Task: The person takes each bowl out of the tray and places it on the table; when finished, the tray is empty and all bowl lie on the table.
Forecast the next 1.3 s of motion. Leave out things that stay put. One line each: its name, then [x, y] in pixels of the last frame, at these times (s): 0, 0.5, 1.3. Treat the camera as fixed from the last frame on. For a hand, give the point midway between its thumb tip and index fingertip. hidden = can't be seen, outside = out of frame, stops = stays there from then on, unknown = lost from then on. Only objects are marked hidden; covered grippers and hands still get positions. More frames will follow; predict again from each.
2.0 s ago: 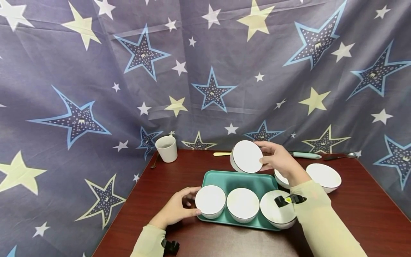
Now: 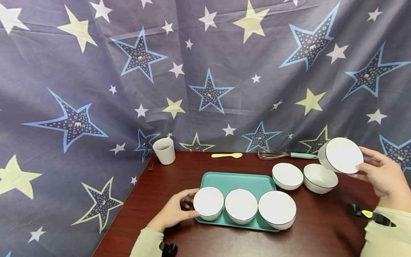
white bowl with dark rim: [342, 156] [350, 160] [356, 167]
right hand: [348, 154] [360, 163] [365, 169]

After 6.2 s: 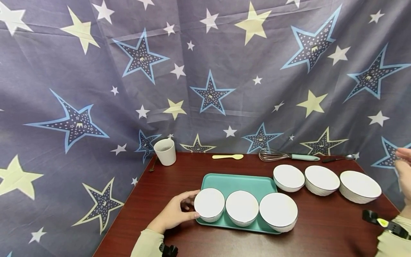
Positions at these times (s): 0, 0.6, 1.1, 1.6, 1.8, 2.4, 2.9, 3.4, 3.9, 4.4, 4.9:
white bowl with dark rim: [279, 212] [279, 212] [279, 212] [279, 212] [279, 212] [279, 212] [279, 212] [278, 212] [280, 211] [283, 208] [297, 204]
right hand: [391, 155] [364, 143] [327, 152] [309, 172] [302, 178] [287, 192] [285, 197] [284, 201] [285, 203] [290, 201] [305, 199]

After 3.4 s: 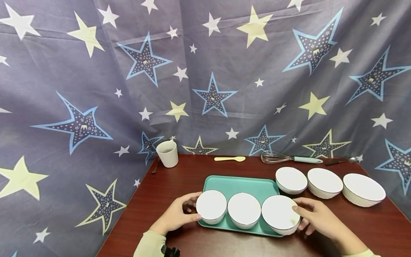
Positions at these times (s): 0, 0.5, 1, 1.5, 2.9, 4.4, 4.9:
white bowl with dark rim: [281, 214] [282, 213] [286, 210] [299, 206] [303, 211] stops
right hand: [286, 203] [287, 205] [292, 203] [307, 202] [312, 207] stops

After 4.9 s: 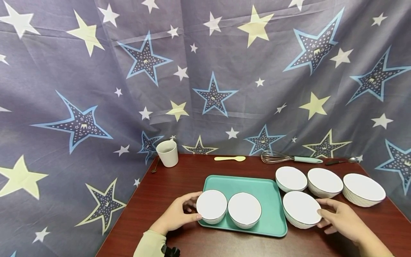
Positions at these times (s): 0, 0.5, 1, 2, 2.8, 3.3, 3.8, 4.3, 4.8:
right hand: [312, 204] [311, 187] [281, 179] [255, 186] [247, 195] [246, 199] stops

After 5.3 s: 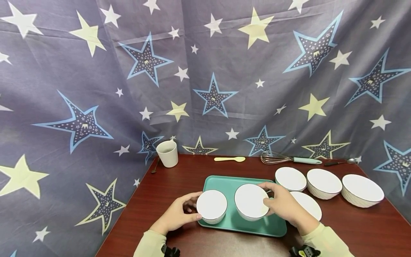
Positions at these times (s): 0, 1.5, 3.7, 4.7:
white bowl with dark rim: [252, 202] [315, 196] [346, 212] [345, 217]
right hand: [255, 193] [319, 193] [353, 209] [350, 212]

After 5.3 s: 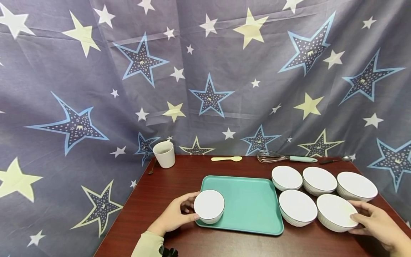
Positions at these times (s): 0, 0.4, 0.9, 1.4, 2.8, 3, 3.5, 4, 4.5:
right hand: [343, 208] [341, 207] [341, 207] [341, 205] [320, 169] [307, 167] [273, 166] [242, 173] [227, 181]

